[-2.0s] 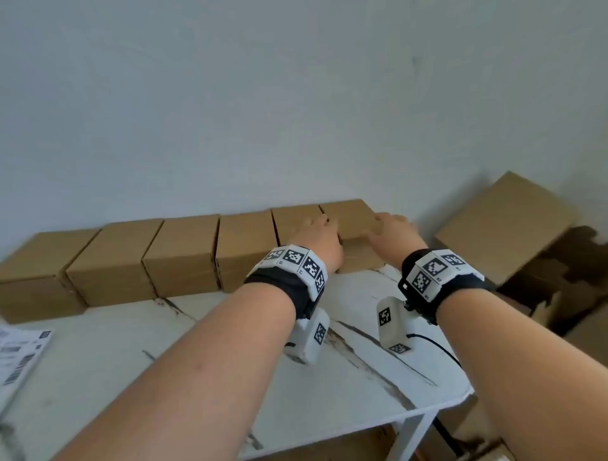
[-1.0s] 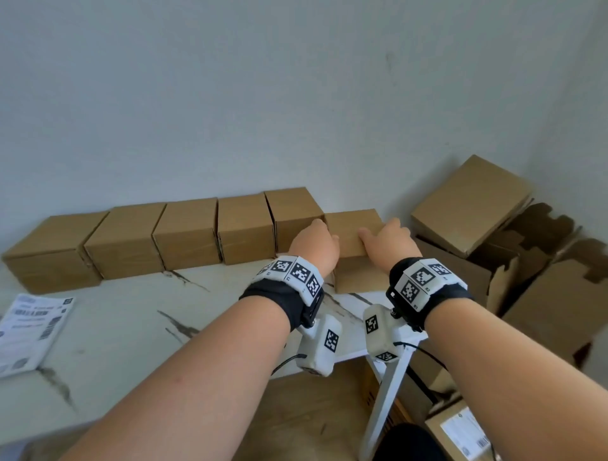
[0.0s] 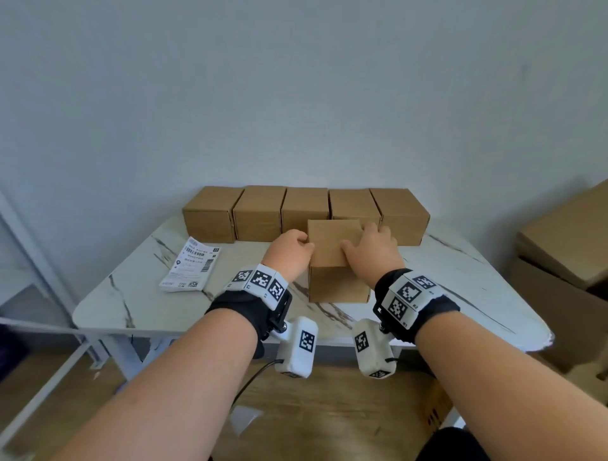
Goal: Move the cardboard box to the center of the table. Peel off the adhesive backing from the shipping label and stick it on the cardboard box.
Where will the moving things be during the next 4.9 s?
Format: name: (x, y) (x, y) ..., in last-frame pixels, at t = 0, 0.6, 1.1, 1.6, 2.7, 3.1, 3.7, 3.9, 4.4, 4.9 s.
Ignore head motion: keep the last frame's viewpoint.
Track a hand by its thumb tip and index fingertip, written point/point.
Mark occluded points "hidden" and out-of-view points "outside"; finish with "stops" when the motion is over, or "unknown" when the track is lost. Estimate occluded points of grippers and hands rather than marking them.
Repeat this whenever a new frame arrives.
white printed shipping label: (191, 265) (206, 256) (203, 264) (231, 222) (329, 237) (330, 230) (346, 221) stops
left hand: (311, 242)/(306, 233) (185, 263)/(189, 259) (173, 259)/(176, 263) (205, 225)/(212, 235) (327, 204)/(331, 208) (327, 201)/(329, 207) (354, 227)/(358, 228) (355, 227)/(359, 227) (357, 229)/(359, 229) (360, 232)/(359, 230)
right hand: (346, 239)/(365, 229) (243, 246)/(252, 232) (238, 258)/(249, 241) (248, 228)/(257, 214) (363, 219)/(364, 223) (363, 224)/(359, 230) (369, 233)/(362, 237) (368, 235)/(363, 236) (363, 231)/(361, 234) (362, 232)/(359, 239)

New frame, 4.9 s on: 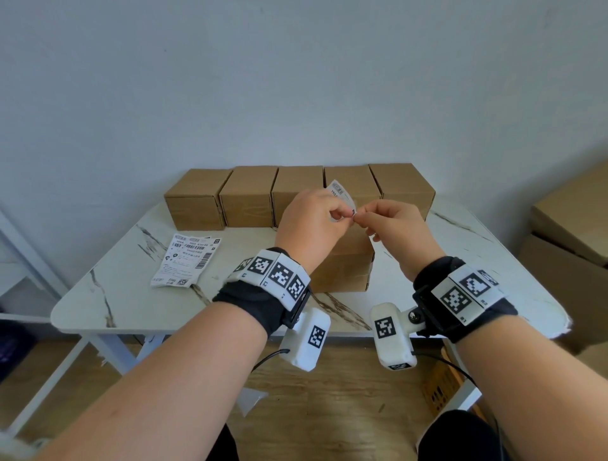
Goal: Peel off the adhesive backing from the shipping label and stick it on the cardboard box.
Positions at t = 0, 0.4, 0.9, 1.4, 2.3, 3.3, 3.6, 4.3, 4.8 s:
white printed shipping label: (340, 198) (342, 196) (340, 197) (343, 185) (378, 194) (364, 177) (372, 177) (341, 196) (335, 210)
translucent label backing sheet: hidden hidden (368, 194) (410, 197) (421, 250) (415, 263) stops
left hand: (355, 214)/(354, 212) (348, 208)/(345, 213) (321, 184)/(326, 185) (311, 177)/(312, 178) (345, 178)/(345, 181) (359, 173)/(361, 176) (339, 169)/(331, 168) (320, 202)/(321, 205) (316, 212)/(313, 217)
right hand: (358, 215)/(354, 223) (350, 212)/(351, 222) (382, 204)/(380, 208) (434, 211)/(430, 211) (447, 255)/(453, 260) (386, 187)/(388, 188) (397, 180)/(397, 195) (357, 206)/(361, 206) (348, 215)/(360, 199)

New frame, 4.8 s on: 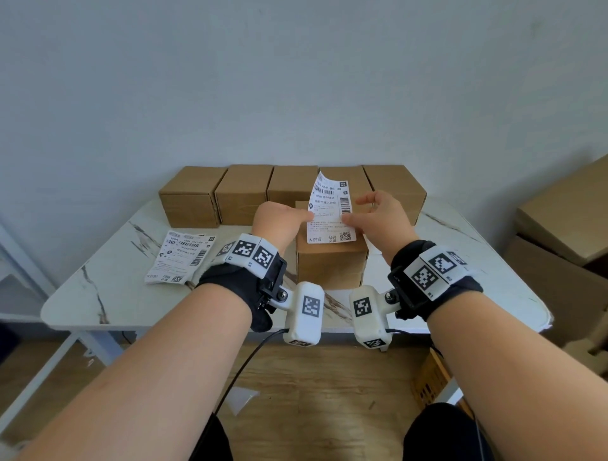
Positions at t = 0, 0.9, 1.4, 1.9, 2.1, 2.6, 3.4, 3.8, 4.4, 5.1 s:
white printed shipping label: (331, 209) (330, 217) (331, 219) (327, 221) stops
left hand: (312, 210)/(308, 215) (312, 218)/(310, 224) (315, 216)/(316, 218) (306, 218)/(309, 216) (308, 218)/(309, 212) (317, 230)/(310, 212) (314, 219)/(314, 214) (318, 216)/(316, 198) (313, 213)/(308, 201) (305, 225)/(307, 210)
right hand: (342, 213)/(354, 199) (343, 218)/(348, 204) (353, 216)/(341, 213) (357, 220)/(340, 215) (347, 222)/(341, 214) (347, 225)/(338, 216) (335, 207)/(323, 198) (332, 206)/(329, 191) (346, 214)/(341, 201) (347, 219)/(343, 205)

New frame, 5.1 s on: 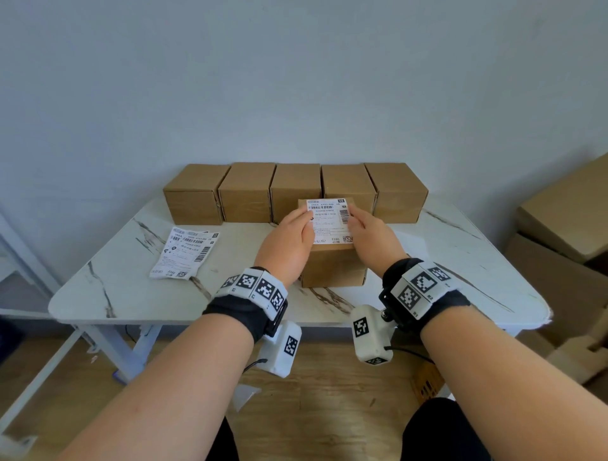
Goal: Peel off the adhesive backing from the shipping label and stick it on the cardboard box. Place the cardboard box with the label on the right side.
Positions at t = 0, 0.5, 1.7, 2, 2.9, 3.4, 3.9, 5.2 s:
small brown cardboard box: (333, 246) (333, 246) (337, 240) (407, 171) (437, 197) (431, 194) (440, 192) (440, 192)
small brown cardboard box: (397, 192) (397, 192) (397, 192) (397, 192) (397, 192) (397, 192) (405, 184) (323, 234)
white printed shipping label: (330, 221) (330, 221) (338, 213) (413, 163) (445, 178) (437, 173) stops
left hand: (309, 222)/(310, 207) (315, 224)/(313, 208) (318, 204)/(309, 210) (399, 175)/(395, 166) (433, 186)/(435, 181) (393, 185)/(389, 182) (384, 198)/(396, 189) (302, 212)/(291, 208)
right hand: (350, 215)/(346, 202) (358, 226)/(350, 210) (356, 211)/(371, 219) (435, 173)/(445, 178) (467, 188)/(478, 186) (458, 169)/(467, 160) (420, 197)/(431, 191) (337, 207)/(352, 206)

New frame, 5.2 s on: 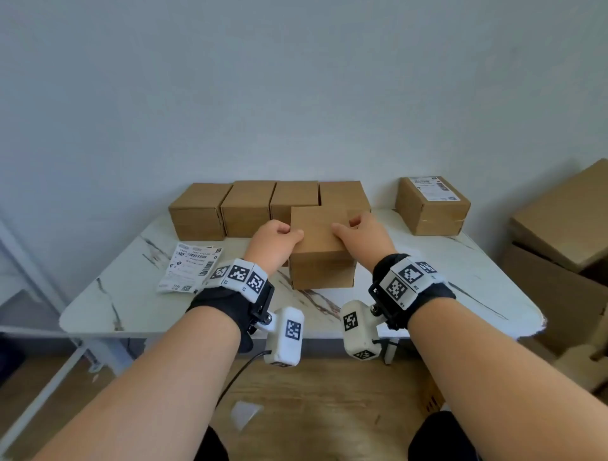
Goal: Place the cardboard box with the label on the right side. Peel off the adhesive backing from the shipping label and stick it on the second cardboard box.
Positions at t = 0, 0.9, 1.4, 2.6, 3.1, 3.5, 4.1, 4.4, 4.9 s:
white printed shipping label: (190, 267) (201, 265) (212, 267) (300, 226) (310, 227) (311, 226) (321, 226) (333, 216) (331, 206)
left hand: (301, 226)/(291, 222) (169, 278)/(184, 269) (185, 293)/(197, 279) (300, 205)/(298, 200) (314, 202)/(314, 196) (318, 201)/(318, 192) (321, 201)/(316, 191) (336, 207)/(335, 213) (342, 211)/(341, 216)
right hand: (334, 221)/(348, 220) (223, 257)/(228, 263) (210, 271)/(219, 274) (323, 208)/(323, 214) (342, 209)/(339, 211) (346, 210)/(344, 212) (348, 214)/(345, 218) (348, 215)/(345, 217) (344, 220)/(344, 219)

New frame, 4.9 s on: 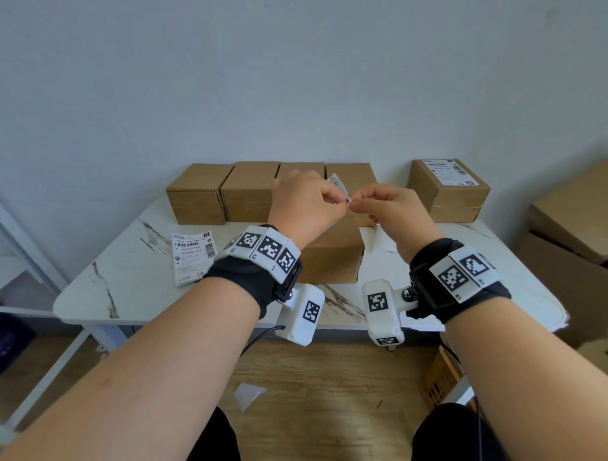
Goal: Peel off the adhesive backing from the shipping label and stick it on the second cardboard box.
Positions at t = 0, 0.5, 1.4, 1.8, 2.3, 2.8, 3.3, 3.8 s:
white printed shipping label: (338, 190) (343, 191) (333, 169) (319, 165) (327, 174) (334, 172) (326, 171) (321, 194)
translucent label backing sheet: hidden hidden (391, 187) (428, 217) (406, 242) (376, 256) stops
left hand: (350, 195)/(349, 201) (342, 192)/(343, 199) (295, 164)/(298, 164) (283, 163)/(284, 161) (316, 151)/(320, 154) (323, 139)/(328, 146) (287, 138)/(287, 156) (305, 198)/(304, 211)
right hand: (352, 205)/(352, 204) (350, 204)/(348, 209) (428, 210)/(421, 207) (452, 228)/(436, 232) (430, 231)/(428, 231) (343, 188)/(349, 190) (342, 186)/(347, 199) (338, 209)/(343, 217)

